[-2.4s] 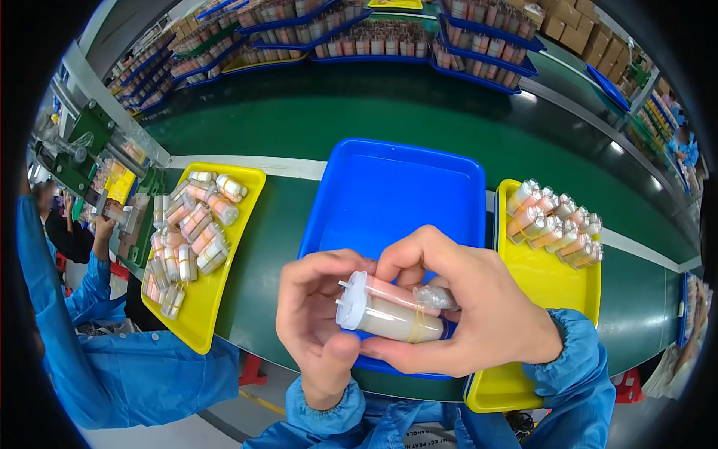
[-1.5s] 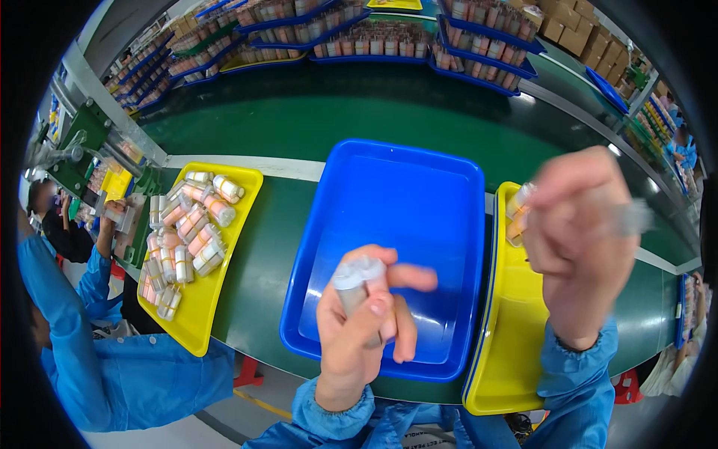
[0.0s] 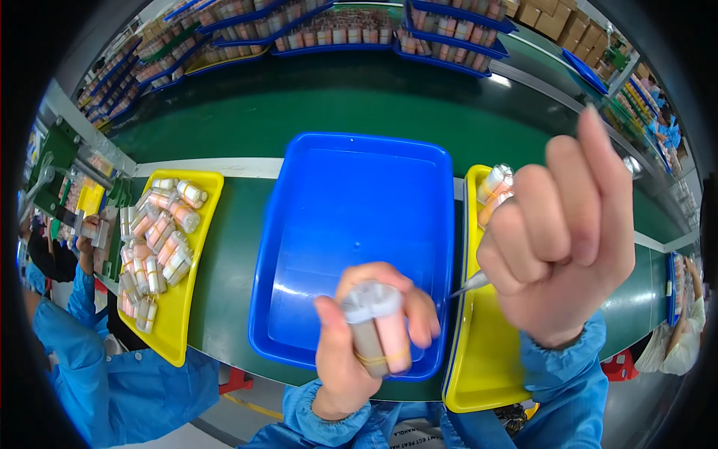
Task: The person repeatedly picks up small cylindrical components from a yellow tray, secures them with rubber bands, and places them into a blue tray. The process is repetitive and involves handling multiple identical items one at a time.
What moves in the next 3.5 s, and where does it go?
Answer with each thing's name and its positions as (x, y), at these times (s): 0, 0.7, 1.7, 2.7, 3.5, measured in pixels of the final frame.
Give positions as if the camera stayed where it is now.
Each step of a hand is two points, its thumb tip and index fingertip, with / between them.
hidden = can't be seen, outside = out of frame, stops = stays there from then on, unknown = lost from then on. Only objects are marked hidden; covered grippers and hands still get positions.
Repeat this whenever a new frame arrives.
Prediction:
rubber-banded tube bundle: (377, 328) (359, 325) (349, 341) (344, 316) (343, 297)
wrapped pointed hand tool: (476, 281) (410, 288) (406, 309) (405, 290) (399, 283)
left hand: (295, 304)/(406, 282) (413, 379)/(311, 294) (421, 367)/(322, 320) (414, 354)/(287, 307) (401, 338)/(302, 261)
right hand: (584, 117)/(576, 230) (369, 352)/(356, 334) (368, 370)/(372, 347) (366, 355)/(368, 315) (355, 333)/(350, 303)

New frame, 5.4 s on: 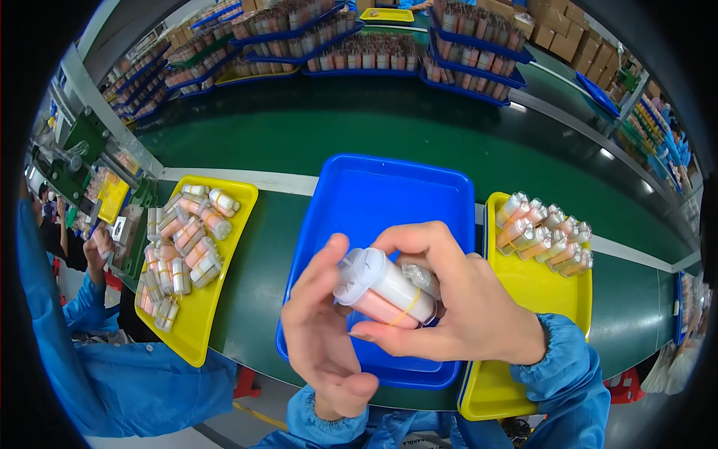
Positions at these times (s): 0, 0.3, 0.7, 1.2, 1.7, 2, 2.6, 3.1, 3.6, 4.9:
rubber-banded tube bundle: (385, 291) (379, 295) (377, 293) (420, 359) (524, 296) (517, 266) stops
wrapped pointed hand tool: (422, 278) (415, 291) (418, 291) (466, 353) (546, 289) (526, 258) (526, 291) (525, 322) hidden (476, 315)
blue plastic tray: (384, 264) (384, 264) (384, 264) (384, 264) (384, 264) (384, 264) (384, 264) (384, 264) (359, 275) (207, 259)
yellow tray of loose bundles: (194, 263) (194, 263) (194, 263) (194, 263) (194, 263) (194, 263) (194, 263) (194, 263) (177, 298) (347, 287)
left hand: (377, 381)/(317, 264) (381, 350)/(338, 258) (406, 329)/(361, 251) (446, 398)/(389, 346) (418, 413)/(374, 302) (435, 400)/(405, 312) (338, 402)/(341, 378) (176, 346)/(156, 342) (180, 393)/(179, 361) (397, 393)/(371, 359)
right hand: (373, 332)/(388, 246) (368, 331)/(380, 252) (387, 305)/(381, 261) (428, 382)/(412, 299) (517, 316)/(534, 280) (515, 280)/(521, 254) (516, 279)/(533, 243) (505, 320)/(506, 295) (328, 361)/(304, 326) (479, 322)/(478, 307)

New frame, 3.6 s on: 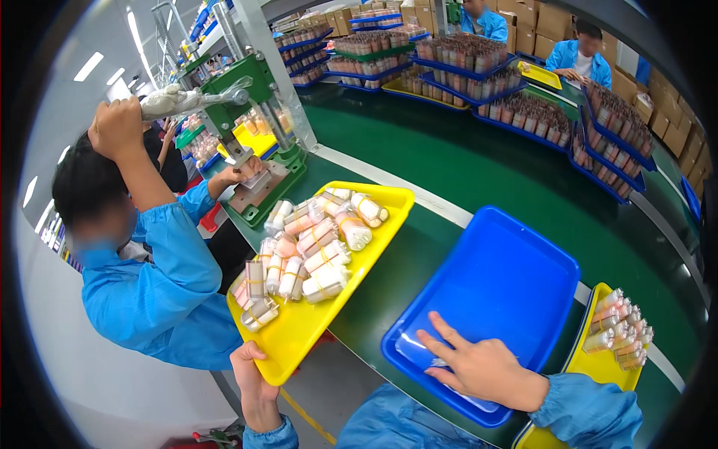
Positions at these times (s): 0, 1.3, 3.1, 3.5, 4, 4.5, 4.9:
wrapped pointed hand tool: hidden (558, 372) (541, 392) (547, 375) (599, 373) (607, 356) (606, 354)
blue plastic tray: (490, 311) (365, 243) stops
yellow tray of loose bundles: (316, 269) (473, 318) (485, 317) stops
rubber-banded tube bundle: hidden hidden (406, 312) (510, 358) (517, 340) (555, 362) (559, 370)
left hand: (260, 350)/(273, 321) (477, 416)/(464, 383) (392, 282)/(380, 278) (516, 372)/(484, 303) (514, 331)/(526, 293) (543, 344)/(568, 333) (555, 348)/(574, 346)
right hand: (433, 373)/(427, 337) (558, 377)/(562, 365) (522, 399)/(530, 358) (509, 392)/(534, 332) (565, 376)/(584, 370) (685, 288)/(660, 343) (692, 305)/(658, 363)

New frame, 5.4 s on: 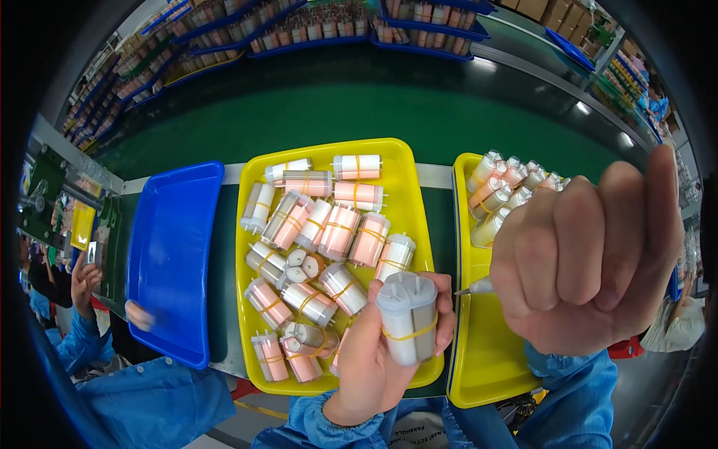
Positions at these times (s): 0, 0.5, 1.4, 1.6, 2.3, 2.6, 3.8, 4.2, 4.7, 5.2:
wrapped pointed hand tool: (480, 287) (544, 283) (595, 274) (586, 262) (534, 235) (556, 248) (413, 322) (400, 324) (590, 206) (357, 379)
rubber-banded tube bundle: (408, 319) (362, 328) (573, 274) (569, 258) (512, 247) (507, 252) stops
rubber-banded tube bundle: (301, 267) (301, 267) (307, 272) (309, 275) (322, 293) (321, 324) (388, 334) (381, 338) (367, 348) (259, 352)
left hand: (358, 285)/(440, 281) (300, 303)/(386, 260) (328, 289)/(304, 242) (319, 282)/(307, 249) (295, 291)/(300, 220) (360, 342)/(291, 278) (420, 348)/(402, 287) (419, 349)/(403, 293) (402, 350)/(369, 290) (290, 365)/(273, 251)
right hand: (654, 146)/(615, 288) (457, 343)/(451, 316) (574, 296)/(578, 251) (566, 283)/(575, 249) (520, 261)/(524, 223) (507, 298)/(519, 221) (640, 168)/(580, 348) (640, 207)/(561, 354) (554, 87)/(546, 274) (326, 388)/(271, 307)

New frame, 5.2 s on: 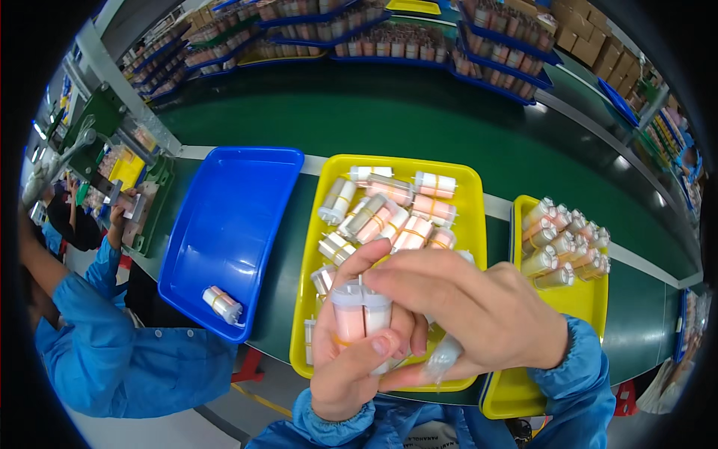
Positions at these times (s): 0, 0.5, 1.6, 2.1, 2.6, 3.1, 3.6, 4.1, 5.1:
wrapped pointed hand tool: (444, 356) (436, 360) (530, 300) (493, 327) (455, 347) (447, 349) (473, 327) (470, 309) (463, 305)
rubber-banded tube bundle: (362, 323) (363, 325) (381, 301) (402, 310) (395, 309) (383, 307) (395, 301) (399, 299) (392, 282)
left hand: (390, 338)/(379, 239) (393, 342)/(372, 235) (341, 292)/(397, 244) (345, 281)/(407, 248) (371, 313)/(391, 243) (374, 303)/(382, 225) (385, 330)/(359, 223) (420, 346)/(362, 252) (407, 312)/(386, 263)
right hand: (401, 368)/(392, 282) (382, 375)/(371, 288) (451, 308)/(455, 196) (434, 348)/(429, 255) (422, 344)/(404, 261) (408, 332)/(393, 261) (416, 342)/(400, 248) (421, 340)/(395, 238) (419, 316)/(406, 226)

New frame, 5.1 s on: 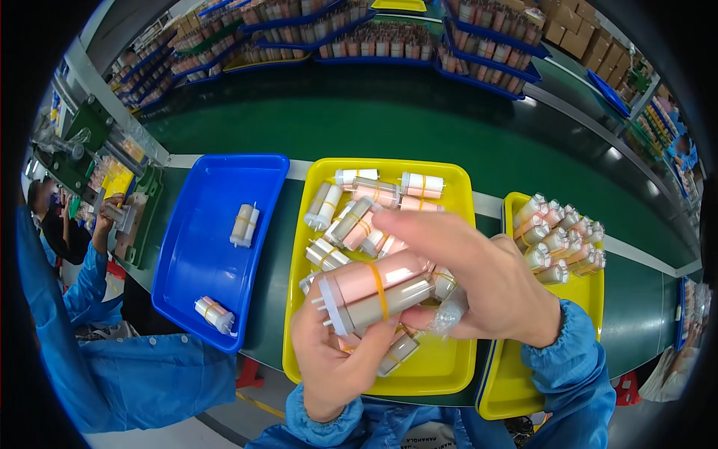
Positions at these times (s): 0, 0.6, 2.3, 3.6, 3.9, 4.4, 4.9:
wrapped pointed hand tool: (450, 312) (592, 285) (503, 254) (540, 345) (524, 328) hidden hidden
rubber-banded tube bundle: (376, 291) (515, 254) hidden hidden hidden hidden hidden
rubber-banded tube bundle: (442, 282) (442, 282) (467, 300) (490, 344) (491, 347) (482, 348) (445, 331)
left hand: (393, 319)/(370, 271) (392, 307)/(376, 275) (457, 322)/(459, 261) (471, 349)/(500, 310) (488, 359)/(504, 309) (491, 365)/(492, 300) (457, 357)/(434, 269)
right hand: (406, 323)/(386, 234) (533, 295)/(548, 233) (498, 271)/(499, 255) (682, 238)/(646, 334) (660, 253)/(612, 344) (634, 242)/(608, 321) (659, 199)/(614, 279)

